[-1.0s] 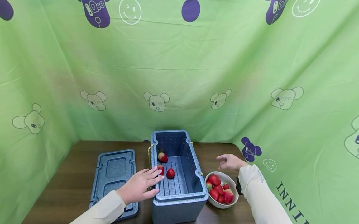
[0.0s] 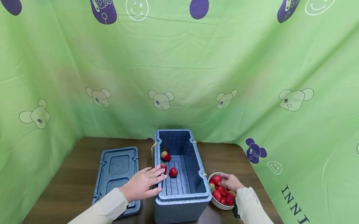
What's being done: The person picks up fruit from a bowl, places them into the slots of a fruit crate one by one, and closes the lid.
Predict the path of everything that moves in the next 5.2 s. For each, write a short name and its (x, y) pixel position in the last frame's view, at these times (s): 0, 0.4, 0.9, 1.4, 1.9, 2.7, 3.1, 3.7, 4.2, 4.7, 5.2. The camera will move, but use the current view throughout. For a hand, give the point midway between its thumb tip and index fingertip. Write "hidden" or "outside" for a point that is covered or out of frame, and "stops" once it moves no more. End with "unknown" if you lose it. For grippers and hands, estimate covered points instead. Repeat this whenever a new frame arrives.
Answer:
red strawberry with long stem: (217, 180) (217, 180) (216, 179) (216, 179) (217, 172) (220, 158) (214, 150) (201, 140) (190, 133) (181, 125) (175, 127)
right hand: (229, 181) (229, 182) (226, 181) (226, 181) (227, 174) (229, 159) (224, 152) (211, 142) (201, 136) (191, 127) (184, 128)

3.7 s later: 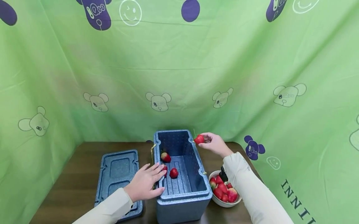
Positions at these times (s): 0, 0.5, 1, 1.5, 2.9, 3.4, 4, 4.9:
red strawberry with long stem: (199, 139) (189, 133) (179, 126) (173, 128) (170, 144) (168, 146) (168, 148) (179, 167)
right hand: (209, 141) (199, 135) (189, 127) (183, 129) (180, 146) (179, 148) (179, 150) (184, 136)

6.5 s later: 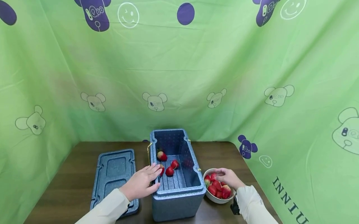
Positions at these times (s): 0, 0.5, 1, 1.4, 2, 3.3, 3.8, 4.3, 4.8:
round red strawberry: (212, 190) (212, 190) (212, 188) (212, 188) (210, 185) (215, 170) (213, 159) (212, 155) (210, 149)

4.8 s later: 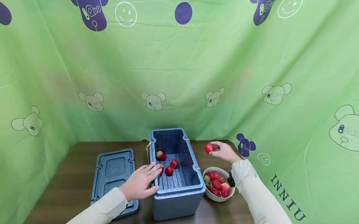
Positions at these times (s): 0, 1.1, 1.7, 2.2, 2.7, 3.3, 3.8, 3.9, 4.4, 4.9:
round red strawberry: (209, 148) (194, 139) (183, 134) (173, 132) (167, 132) (164, 130) (165, 137) (164, 138) (163, 143) (163, 146)
right hand: (219, 149) (203, 140) (193, 135) (183, 133) (177, 133) (174, 132) (174, 137) (174, 139) (172, 144) (172, 146)

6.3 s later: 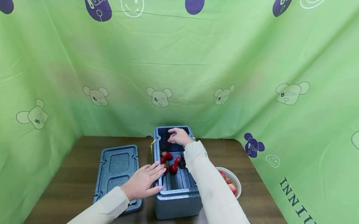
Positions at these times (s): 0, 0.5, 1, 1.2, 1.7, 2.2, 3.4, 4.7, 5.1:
right hand: (176, 137) (187, 136) (204, 139) (213, 144) (231, 156) (242, 167) (228, 182) (221, 183) (221, 183)

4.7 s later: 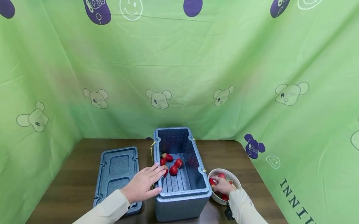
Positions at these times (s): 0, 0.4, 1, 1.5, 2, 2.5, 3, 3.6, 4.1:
large elongated strawberry: (213, 182) (213, 182) (214, 182) (219, 174) (218, 165) (209, 146) (209, 139) (199, 134) (192, 132)
right hand: (221, 184) (222, 184) (222, 183) (226, 176) (226, 166) (218, 147) (216, 140) (207, 134) (200, 132)

